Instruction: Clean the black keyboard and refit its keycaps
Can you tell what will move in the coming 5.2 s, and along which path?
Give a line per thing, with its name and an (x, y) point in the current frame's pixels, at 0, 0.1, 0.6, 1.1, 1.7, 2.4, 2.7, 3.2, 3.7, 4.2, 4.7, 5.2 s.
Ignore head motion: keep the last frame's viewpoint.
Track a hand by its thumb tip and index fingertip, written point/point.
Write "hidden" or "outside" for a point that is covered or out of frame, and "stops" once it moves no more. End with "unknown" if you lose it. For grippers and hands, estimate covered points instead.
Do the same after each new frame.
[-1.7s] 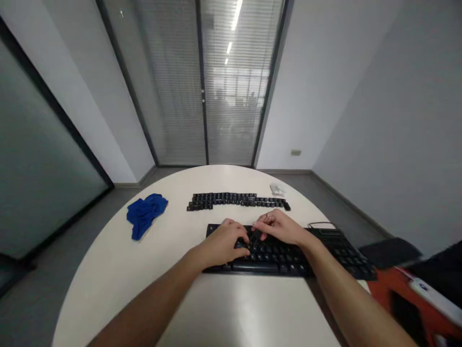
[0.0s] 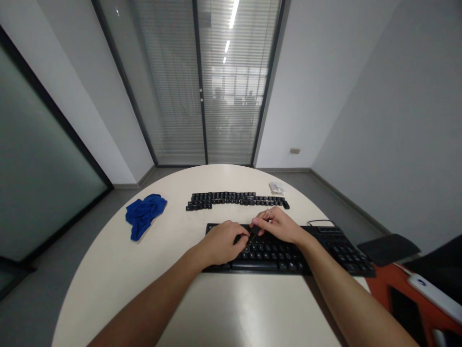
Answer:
wire keycap puller: (253, 234) (253, 235) (260, 227) (259, 226) (259, 227) (255, 231) (255, 231) (255, 230) (255, 233) (251, 239) stops
black keycap: hidden hidden (248, 237) (245, 237) (229, 216) (216, 207) stops
left hand: (247, 238)/(251, 239) (244, 233)/(250, 239) (245, 236)/(249, 235) (242, 238)/(247, 240) (227, 218)/(233, 212) (214, 209)/(218, 203) (214, 208)/(218, 203) (212, 208)/(217, 202) (238, 231)/(243, 226) (242, 241)/(245, 236) (237, 239)/(239, 234) (245, 252)/(248, 243)
right hand: (250, 223)/(250, 229) (251, 223)/(252, 231) (260, 211)/(259, 223) (259, 210)/(259, 222) (260, 210)/(258, 223) (254, 215)/(258, 228) (253, 217)/(255, 227) (255, 213)/(256, 227) (248, 217)/(254, 230) (246, 229)/(253, 239) (244, 229)/(250, 241) (249, 224)/(249, 234)

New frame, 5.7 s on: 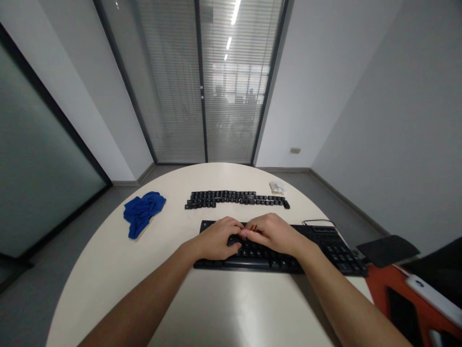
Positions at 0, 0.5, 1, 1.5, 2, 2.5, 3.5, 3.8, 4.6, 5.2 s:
wire keycap puller: (248, 242) (251, 237) (252, 234) (253, 232) (253, 231) (252, 229) (251, 232) (250, 232) (252, 231) (255, 221)
black keycap: hidden hidden hidden hidden hidden hidden hidden hidden (245, 237) (248, 226)
left hand: (239, 246)/(248, 240) (245, 249)/(247, 243) (247, 249)/(248, 239) (248, 249)/(249, 246) (249, 248)/(249, 245) (247, 239)/(249, 233) (246, 241)/(247, 239) (246, 240)/(246, 238) (245, 241)/(249, 235) (245, 228)/(250, 222)
right hand: (242, 233)/(245, 240) (245, 223)/(248, 234) (249, 219)/(248, 231) (249, 216)/(249, 229) (250, 214)/(251, 228) (250, 214)/(251, 229) (248, 217)/(255, 236) (246, 219)/(253, 237) (251, 217)/(256, 234) (257, 208)/(251, 220)

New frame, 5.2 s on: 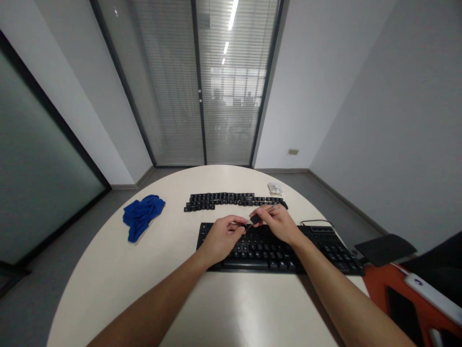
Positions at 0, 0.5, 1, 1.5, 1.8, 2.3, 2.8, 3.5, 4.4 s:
wire keycap puller: (253, 222) (247, 226) (247, 229) (249, 229) stops
black keycap: (246, 227) (238, 228) (234, 223) (226, 218) (219, 212) (218, 208) (220, 205) (219, 207) hidden
left hand: (244, 229)/(249, 223) (241, 230)/(246, 225) (236, 225)/(237, 222) (227, 221)/(233, 214) (220, 216)/(226, 208) (216, 211)/(222, 204) (219, 207)/(225, 203) (218, 209)/(224, 205) (225, 210)/(228, 206)
right hand: (255, 209)/(250, 221) (248, 216)/(245, 226) (247, 219)/(249, 233) (248, 217)/(253, 234) (249, 215)/(254, 232) stops

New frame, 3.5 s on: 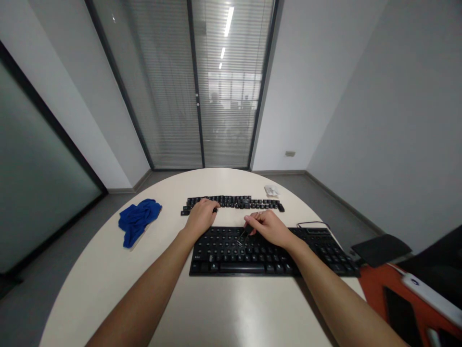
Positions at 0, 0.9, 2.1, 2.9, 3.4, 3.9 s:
black keyboard: (271, 252) (271, 252) (256, 248) stops
wire keycap puller: (246, 232) (247, 232) (239, 240) (240, 240) (241, 239) (242, 237)
left hand: (214, 212)/(220, 208) (221, 214)/(224, 209) (221, 246)/(230, 238) (234, 251)/(236, 245) stops
right hand: (244, 217)/(249, 234) (245, 216)/(251, 234) (232, 229)/(241, 240) (236, 224)/(236, 237) (238, 222)/(237, 236) (240, 219)/(237, 232)

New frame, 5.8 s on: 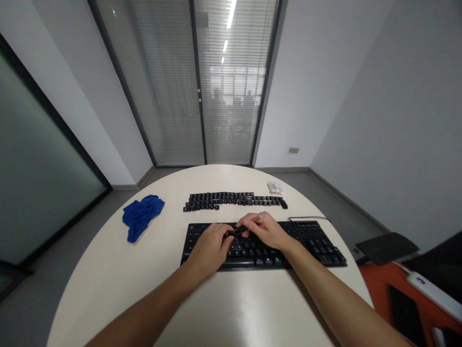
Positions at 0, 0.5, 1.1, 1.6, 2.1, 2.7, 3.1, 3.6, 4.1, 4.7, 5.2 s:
wire keycap puller: (240, 231) (237, 235) (251, 229) (252, 231) (253, 231) (252, 231) (251, 231) (251, 230) (249, 233) (242, 240) (241, 237)
black keycap: (233, 235) (230, 234) (219, 220) (225, 205) (225, 205) (222, 205) stops
left hand: (230, 236)/(235, 233) (232, 237)/(236, 234) (220, 222)/(222, 217) (223, 207)/(226, 204) (224, 207)/(229, 205) (223, 207)/(225, 206) (221, 207)/(224, 203) (229, 215)/(229, 212) (227, 240)/(235, 231) stops
right hand: (242, 221)/(237, 229) (238, 229)/(232, 236) (250, 213)/(250, 227) (249, 215)/(251, 227) (250, 215)/(255, 230) (249, 215)/(253, 229) (249, 215)/(252, 228) (249, 214)/(250, 226) (244, 215)/(246, 228) (234, 228)/(239, 237) (235, 223)/(241, 234)

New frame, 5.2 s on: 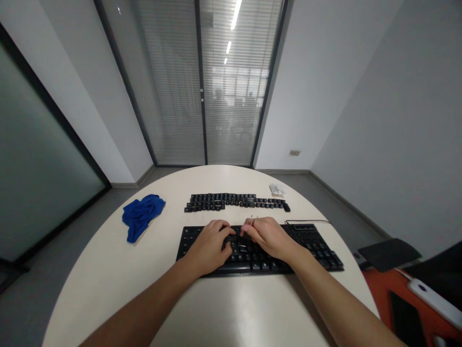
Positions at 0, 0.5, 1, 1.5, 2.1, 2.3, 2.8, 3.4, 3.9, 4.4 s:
wire keycap puller: (245, 241) (243, 246) (250, 242) (250, 240) (249, 234) (249, 232) (249, 229) (245, 231) stops
black keycap: hidden hidden hidden hidden (243, 242) (241, 239) (239, 236) (237, 229) (234, 231) (232, 232)
left hand: (228, 243)/(238, 235) (228, 243)/(237, 236) (238, 252)/(241, 245) (241, 252)/(241, 244) (241, 244)/(243, 242) (240, 240)/(242, 241) (238, 238)/(242, 234) (233, 232)/(237, 229) stops
right hand: (240, 226)/(245, 237) (236, 235)/(242, 243) (245, 231)/(245, 239) (247, 224)/(246, 236) (250, 217)/(255, 239) (251, 215)/(253, 237) (253, 213)/(246, 225) (247, 224)/(241, 227) (248, 222)/(242, 226) (245, 225)/(240, 229)

